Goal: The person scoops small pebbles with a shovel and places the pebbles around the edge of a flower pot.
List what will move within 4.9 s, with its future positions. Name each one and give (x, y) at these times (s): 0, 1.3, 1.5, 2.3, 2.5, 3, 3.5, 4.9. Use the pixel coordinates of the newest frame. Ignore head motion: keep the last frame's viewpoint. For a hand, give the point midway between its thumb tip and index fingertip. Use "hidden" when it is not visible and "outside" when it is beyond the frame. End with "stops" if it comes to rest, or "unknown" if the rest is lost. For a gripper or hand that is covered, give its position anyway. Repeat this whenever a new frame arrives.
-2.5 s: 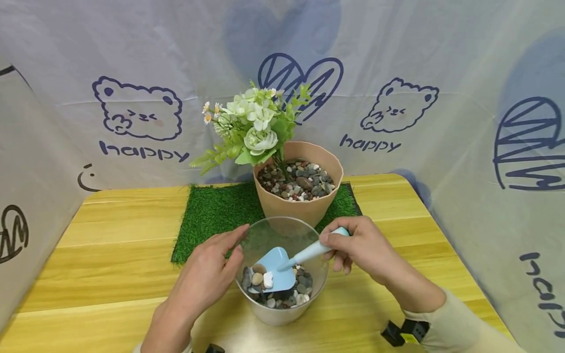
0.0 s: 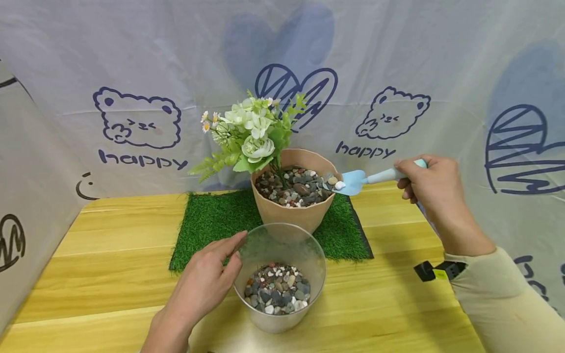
light blue plastic shovel: (369, 179) (358, 167) (349, 174) (308, 235) (299, 254) (286, 265) (291, 260) (275, 273)
right hand: (388, 166) (376, 159) (365, 165) (325, 218) (308, 243) (294, 252) (298, 251) (280, 253)

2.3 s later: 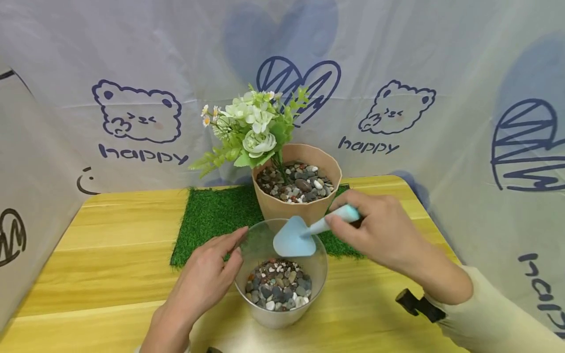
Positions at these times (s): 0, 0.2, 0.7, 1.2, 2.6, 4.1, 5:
light blue plastic shovel: (310, 231) (301, 250) (287, 261) (292, 256) (276, 268) (280, 264) (284, 261)
right hand: (327, 214) (310, 239) (295, 248) (300, 247) (281, 249) (295, 238) (306, 234)

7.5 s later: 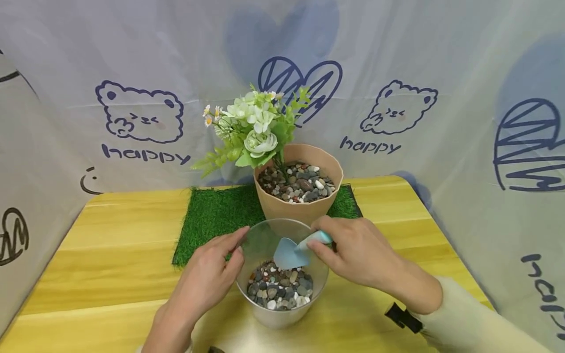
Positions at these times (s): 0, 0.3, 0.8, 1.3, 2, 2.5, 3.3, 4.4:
light blue plastic shovel: (299, 248) (297, 254) (297, 256) (291, 269) (281, 272) (279, 278) (292, 274) (313, 253)
scoop of gray pebbles: hidden hidden hidden hidden hidden hidden (256, 291) (269, 262)
right hand: (307, 238) (303, 244) (302, 247) (299, 251) (289, 253) (286, 255) (311, 247) (341, 228)

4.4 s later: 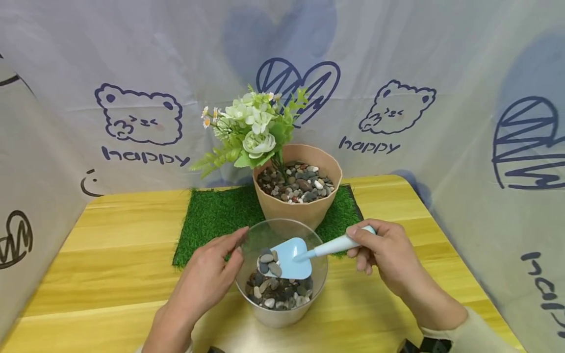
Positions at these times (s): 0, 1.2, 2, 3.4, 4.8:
light blue plastic shovel: (313, 253) (329, 156) (338, 149) (288, 256) (300, 262)
scoop of gray pebbles: (268, 263) (298, 159) hidden hidden hidden
right hand: (340, 228) (346, 145) (350, 147) (299, 250) (294, 240)

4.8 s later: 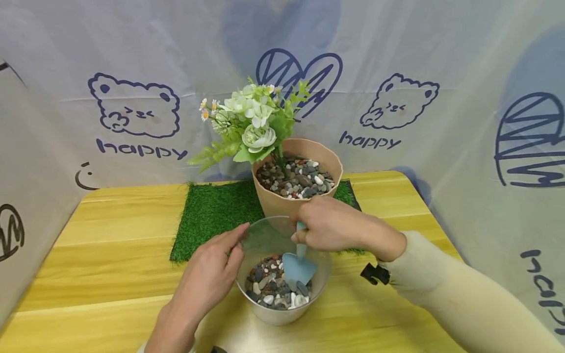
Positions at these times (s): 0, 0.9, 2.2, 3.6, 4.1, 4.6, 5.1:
light blue plastic shovel: (300, 258) (296, 273) (303, 253) (338, 193) (355, 167) (359, 167) (361, 162)
scoop of white and dark gray pebbles: hidden (275, 303) (264, 275) (292, 194) (316, 171) (321, 175) (324, 175)
right hand: (293, 236) (306, 241) (329, 225) (370, 178) (378, 154) (379, 153) (381, 147)

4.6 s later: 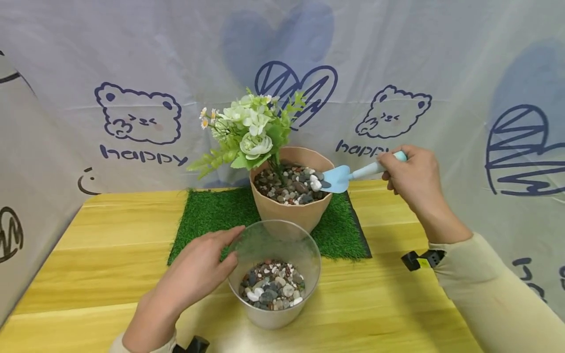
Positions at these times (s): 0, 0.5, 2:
light blue plastic shovel: (354, 175) (356, 170) (373, 225)
right hand: (373, 161) (375, 155) (394, 209)

